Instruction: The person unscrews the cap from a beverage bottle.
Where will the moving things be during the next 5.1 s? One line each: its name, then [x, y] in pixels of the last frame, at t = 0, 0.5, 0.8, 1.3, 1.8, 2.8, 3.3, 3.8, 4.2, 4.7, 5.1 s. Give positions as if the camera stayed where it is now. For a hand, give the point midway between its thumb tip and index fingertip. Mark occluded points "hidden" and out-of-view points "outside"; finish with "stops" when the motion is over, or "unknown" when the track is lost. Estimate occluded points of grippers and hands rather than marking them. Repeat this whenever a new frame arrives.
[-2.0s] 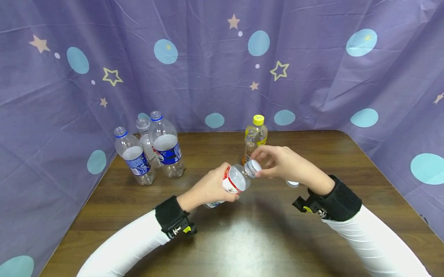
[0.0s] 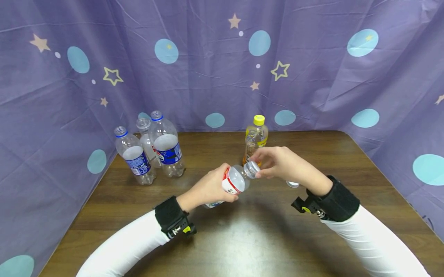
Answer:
white bottle cap: [253, 168] [254, 167] [253, 167] [253, 167] [254, 167] [247, 188] [247, 188] [246, 196] [247, 193] [250, 185] [268, 177]
right hand: [258, 170] [256, 166] [257, 169] [255, 170] [255, 165] [259, 169] [257, 167] [246, 197] [250, 198] [253, 190] [275, 179]

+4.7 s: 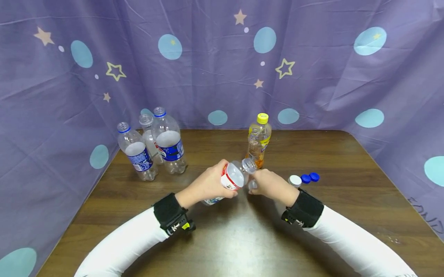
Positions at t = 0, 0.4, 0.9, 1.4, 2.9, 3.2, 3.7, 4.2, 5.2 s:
clear bottle with red and white label: [228, 181] [229, 180] [230, 181] [231, 181] [230, 182] [229, 181] [228, 179] [222, 181] [152, 173]
white bottle cap: [253, 185] [272, 177] [322, 157] [326, 165] [324, 175] stops
left hand: [238, 183] [238, 182] [239, 182] [240, 182] [240, 184] [239, 183] [237, 182] [231, 182] [154, 168]
right hand: [255, 189] [278, 179] [324, 157] [329, 166] [327, 179] [326, 174] [279, 173] [267, 182] [265, 184]

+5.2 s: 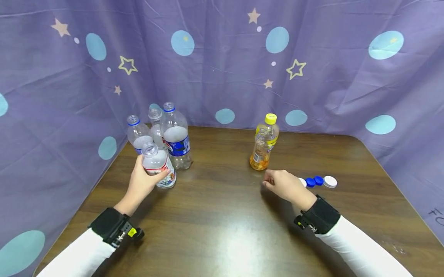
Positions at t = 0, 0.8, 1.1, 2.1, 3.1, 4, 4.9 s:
clear bottle with yellow label: [264, 143] [264, 143] [264, 143] [264, 143] [266, 134] [241, 179] [239, 179]
yellow bottle cap: [271, 119] [271, 119] [271, 119] [271, 119] [276, 103] [268, 156] [267, 156]
left hand: [161, 163] [157, 161] [154, 153] [237, 188] [277, 137] [251, 185] [247, 186]
right hand: [270, 184] [269, 184] [269, 185] [275, 188] [276, 187] [276, 158] [273, 158]

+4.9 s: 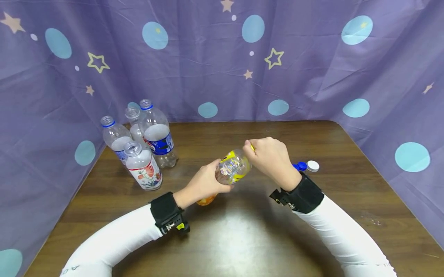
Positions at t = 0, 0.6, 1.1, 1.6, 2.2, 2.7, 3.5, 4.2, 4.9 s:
clear bottle with yellow label: [225, 173] [226, 172] [226, 173] [226, 173] [225, 169] [225, 166] [222, 177] [224, 164] [223, 165]
yellow bottle cap: [251, 148] [252, 146] [255, 151] [254, 150] [251, 143] [251, 139] [247, 148] [250, 138] [247, 141]
left hand: [234, 179] [234, 177] [233, 175] [235, 181] [233, 175] [232, 172] [232, 186] [229, 171] [228, 171]
right hand: [257, 149] [258, 147] [257, 150] [252, 146] [253, 145] [253, 141] [249, 146] [253, 142] [251, 139]

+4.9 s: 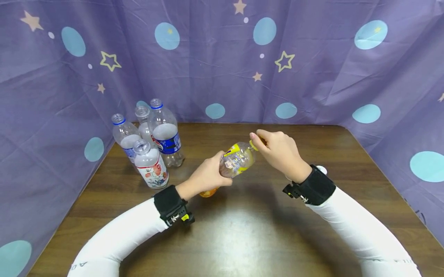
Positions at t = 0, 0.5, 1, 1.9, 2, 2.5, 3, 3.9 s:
right hand: [260, 141] [256, 148] [258, 144] [253, 145] [254, 142] [261, 151] [254, 147] [256, 151]

